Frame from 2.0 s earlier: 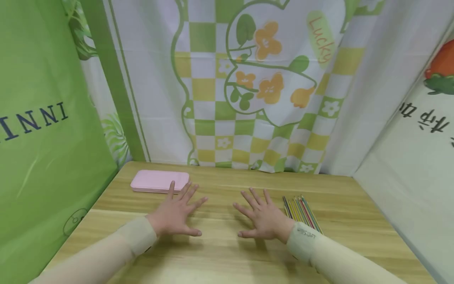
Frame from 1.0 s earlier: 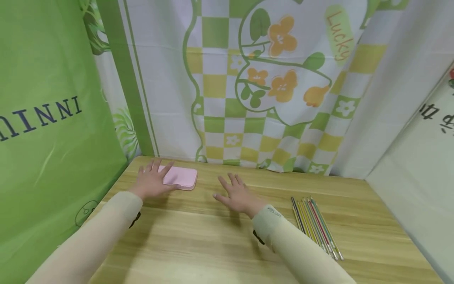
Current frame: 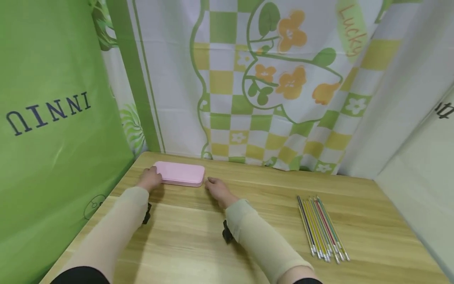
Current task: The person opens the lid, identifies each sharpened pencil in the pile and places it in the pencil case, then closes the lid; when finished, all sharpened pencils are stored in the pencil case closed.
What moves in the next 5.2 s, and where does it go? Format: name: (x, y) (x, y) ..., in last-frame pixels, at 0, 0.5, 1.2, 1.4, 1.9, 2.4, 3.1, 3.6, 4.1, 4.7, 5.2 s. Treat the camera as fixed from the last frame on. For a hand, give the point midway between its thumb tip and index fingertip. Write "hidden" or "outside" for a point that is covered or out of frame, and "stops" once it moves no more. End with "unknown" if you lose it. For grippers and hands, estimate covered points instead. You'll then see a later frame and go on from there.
pink pencil case: (179, 174) (186, 182) (210, 194) (215, 199) (227, 205) (230, 209) (229, 209) (231, 207) (233, 206) (233, 212) (237, 208)
left hand: (162, 171) (166, 180) (191, 193) (196, 198) (207, 206) (208, 205) (213, 205) (213, 202) (214, 200) (211, 205) (215, 212)
right hand: (210, 179) (214, 185) (240, 194) (246, 199) (257, 206) (262, 210) (251, 213) (238, 209) (236, 206) (240, 196) (244, 177)

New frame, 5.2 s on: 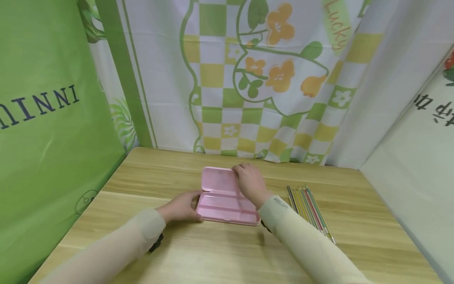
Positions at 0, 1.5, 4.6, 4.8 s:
teal pencil: (321, 214) (321, 214) hidden (309, 192)
right hand: (236, 170) (253, 164) unknown

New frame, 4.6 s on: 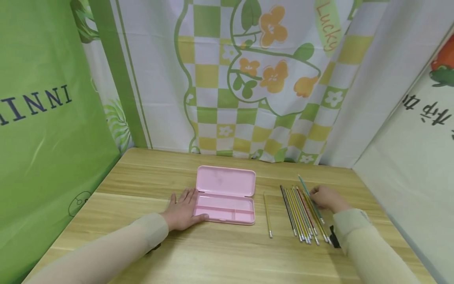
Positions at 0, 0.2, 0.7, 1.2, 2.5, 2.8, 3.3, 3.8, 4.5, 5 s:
teal pencil: hidden (303, 191) (275, 181) (255, 182) (224, 197) (224, 202) (224, 207) stops
yellow pencil: (267, 215) (267, 215) (267, 215) (267, 215) (267, 215) (267, 215) (267, 215) (267, 215) (254, 216) (257, 216)

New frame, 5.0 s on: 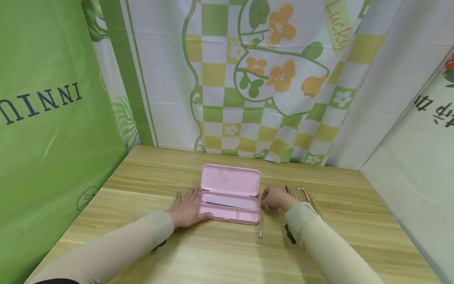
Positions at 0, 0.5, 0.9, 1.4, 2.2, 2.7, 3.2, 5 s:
yellow pencil: (262, 215) (271, 211) (268, 186) (251, 187) (227, 195) (230, 204) stops
right hand: (266, 202) (270, 197) (265, 177) (246, 178) (229, 194) (233, 196) (251, 191) unknown

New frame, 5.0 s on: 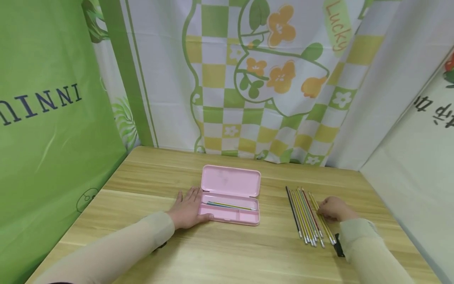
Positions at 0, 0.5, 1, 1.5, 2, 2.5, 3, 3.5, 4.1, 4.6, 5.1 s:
yellow pencil: hidden hidden (318, 199) (286, 177) (258, 176) (236, 187) (230, 197) (225, 198) (226, 200) (231, 201) (231, 201)

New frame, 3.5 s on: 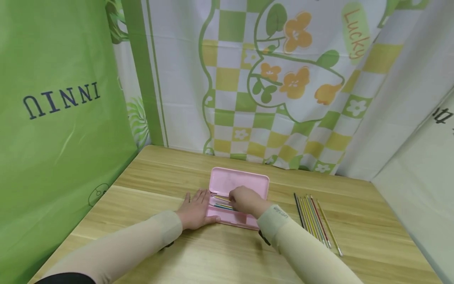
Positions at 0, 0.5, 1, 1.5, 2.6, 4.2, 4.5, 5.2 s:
yellow pencil: (328, 226) (328, 226) (328, 226) (328, 226) (328, 226) hidden (288, 188) (259, 189)
right hand: (233, 203) (235, 202) (258, 193) (280, 182) unknown

